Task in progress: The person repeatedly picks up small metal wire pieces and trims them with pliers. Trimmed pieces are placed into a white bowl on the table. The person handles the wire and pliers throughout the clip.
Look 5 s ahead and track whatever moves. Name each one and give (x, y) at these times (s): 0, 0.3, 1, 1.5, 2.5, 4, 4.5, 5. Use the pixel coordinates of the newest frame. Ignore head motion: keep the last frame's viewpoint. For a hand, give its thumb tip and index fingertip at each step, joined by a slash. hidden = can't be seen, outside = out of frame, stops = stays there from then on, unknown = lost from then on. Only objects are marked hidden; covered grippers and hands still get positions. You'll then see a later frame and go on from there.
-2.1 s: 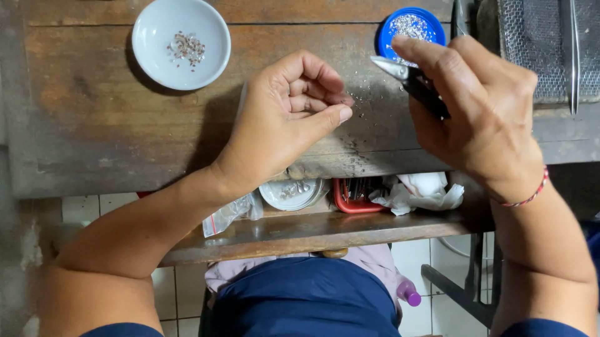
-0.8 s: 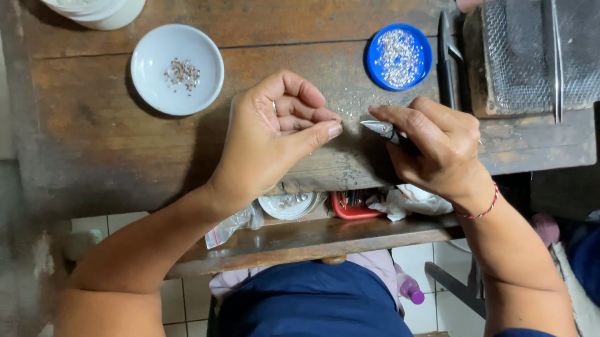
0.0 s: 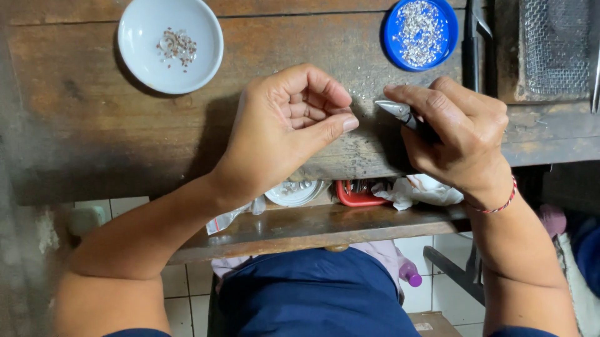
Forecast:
black-handled cutting pliers: (414, 121) (410, 112) (397, 113) stops
left hand: (358, 124)/(347, 108) (354, 116)/(347, 105) (350, 114)/(341, 87) (354, 113)/(343, 89) (348, 114)/(349, 104) (351, 116)/(350, 107) (350, 113)/(348, 100) (347, 111)/(328, 77)
right hand: (418, 113)/(392, 91) (396, 116)/(404, 74) (418, 97)/(383, 83) (408, 95)/(383, 80) (404, 100)/(380, 82) (403, 106)/(393, 80) (406, 109)/(391, 81) (400, 108)/(388, 81)

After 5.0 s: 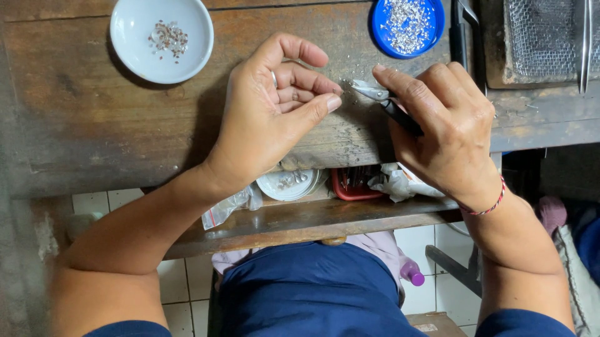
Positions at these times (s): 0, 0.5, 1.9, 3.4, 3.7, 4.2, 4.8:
black-handled cutting pliers: (392, 105) (379, 120) (406, 96) (402, 95) stops
left hand: (341, 99)/(321, 66) (344, 108)/(316, 73) (344, 110)/(333, 77) (339, 99)/(327, 74) (346, 106)/(329, 77) (346, 106)/(341, 90) (344, 109)/(328, 81)
right hand: (394, 98)/(381, 70) (377, 114)/(361, 86) (417, 103)/(392, 68) (416, 99)/(390, 68) (413, 97)/(388, 69) (409, 98)/(387, 71) (407, 98)/(387, 71)

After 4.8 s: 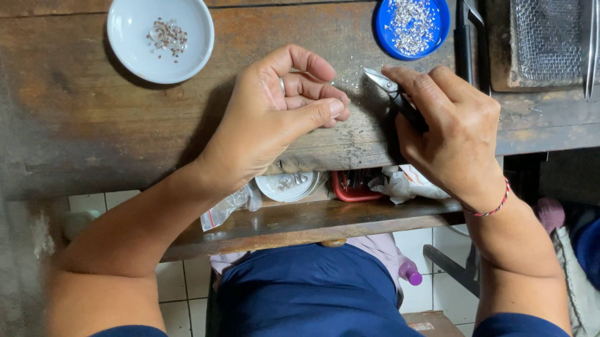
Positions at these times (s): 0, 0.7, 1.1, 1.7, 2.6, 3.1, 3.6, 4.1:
black-handled cutting pliers: (399, 98) (393, 109) (383, 123) (383, 124) (382, 127) (398, 94) (386, 93) (389, 86)
left hand: (344, 110)/(328, 81) (346, 108)/(323, 76) (349, 109)/(317, 76) (351, 111)/(317, 77) (351, 112)/(317, 80) (247, 36)/(259, 34) (167, 24)/(159, 33) (469, 203)/(433, 206)
right hand: (407, 98)/(388, 71) (399, 106)/(381, 78) (386, 122)/(368, 91) (386, 125)/(368, 93) (395, 133)/(368, 100) (382, 102)/(386, 61) (376, 102)/(378, 69) (379, 95)/(381, 54)

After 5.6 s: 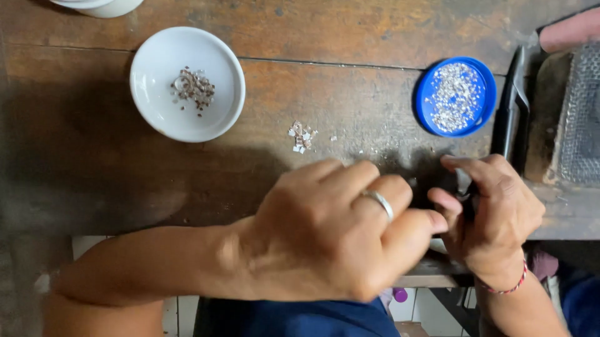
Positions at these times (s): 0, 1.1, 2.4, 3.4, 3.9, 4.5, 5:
black-handled cutting pliers: (466, 190) (458, 196) (478, 199) (423, 154) (431, 139) (417, 159) (417, 171)
small metal wire piece: hidden hidden hidden (374, 123) (371, 121) (385, 135) (383, 140)
left hand: (454, 214)/(386, 235) (313, 116)/(317, 147) (380, 129)/(389, 128) (373, 127)/(377, 116) (369, 116)/(370, 98) (381, 137)/(368, 103) (376, 151)/(384, 141)
right hand: (437, 197)/(462, 162) (439, 172)/(446, 169) (446, 202)/(442, 202) (437, 153)/(416, 126) (438, 147)/(431, 119) (410, 154)/(410, 133) (405, 172)/(396, 152)

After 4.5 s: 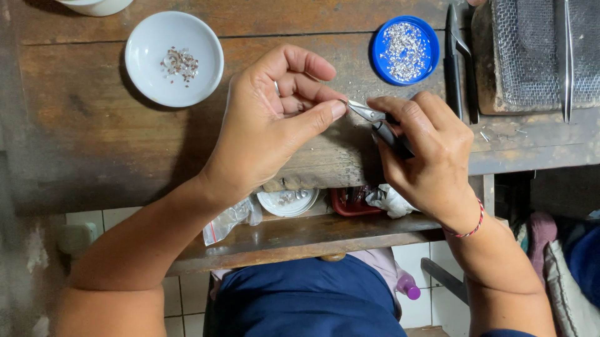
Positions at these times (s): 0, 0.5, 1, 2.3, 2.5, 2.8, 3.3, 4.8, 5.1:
black-handled cutting pliers: (382, 127) (383, 137) (380, 144) (374, 156) (374, 155) (372, 157) (372, 159) (388, 133) (383, 137)
small metal wire piece: (347, 104) (348, 111) (331, 118) (341, 118) (342, 120) (342, 124) (341, 125) (331, 120) (338, 121)
left hand: (344, 107)/(328, 79) (342, 118)/(345, 107) (344, 122)/(333, 129) (337, 127)/(329, 131) (340, 128)/(331, 134) (344, 132)/(330, 139) (340, 134)/(329, 141) (330, 123)/(328, 117) (337, 125)/(336, 116)
right hand: (376, 125)/(372, 105) (374, 140)/(363, 124) (369, 151)/(358, 135) (356, 179)/(344, 164) (353, 177)/(340, 162) (353, 179)/(340, 164) (353, 178)/(344, 171) (385, 127)/(375, 105) (391, 130)/(370, 109)

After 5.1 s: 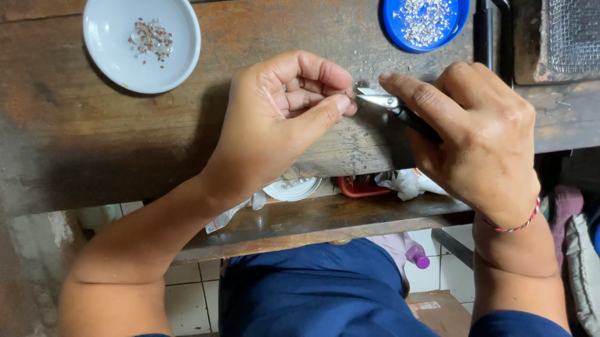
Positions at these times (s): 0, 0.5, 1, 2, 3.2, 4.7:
black-handled cutting pliers: (403, 110) (401, 113) (401, 113) (398, 115) (410, 132) (383, 174)
small metal wire piece: (351, 95) (358, 89) (360, 87) (357, 88) (369, 99) (367, 136)
left hand: (349, 100)/(347, 89) (355, 99)/(345, 64) (352, 95)/(346, 65) (355, 95)/(349, 74) (362, 117)/(359, 116) (365, 148)/(353, 155)
right hand: (414, 101)/(389, 77) (416, 116)/(385, 80) (415, 119)/(386, 80) (412, 126)/(383, 89) (400, 140)/(380, 121) (362, 194)/(349, 178)

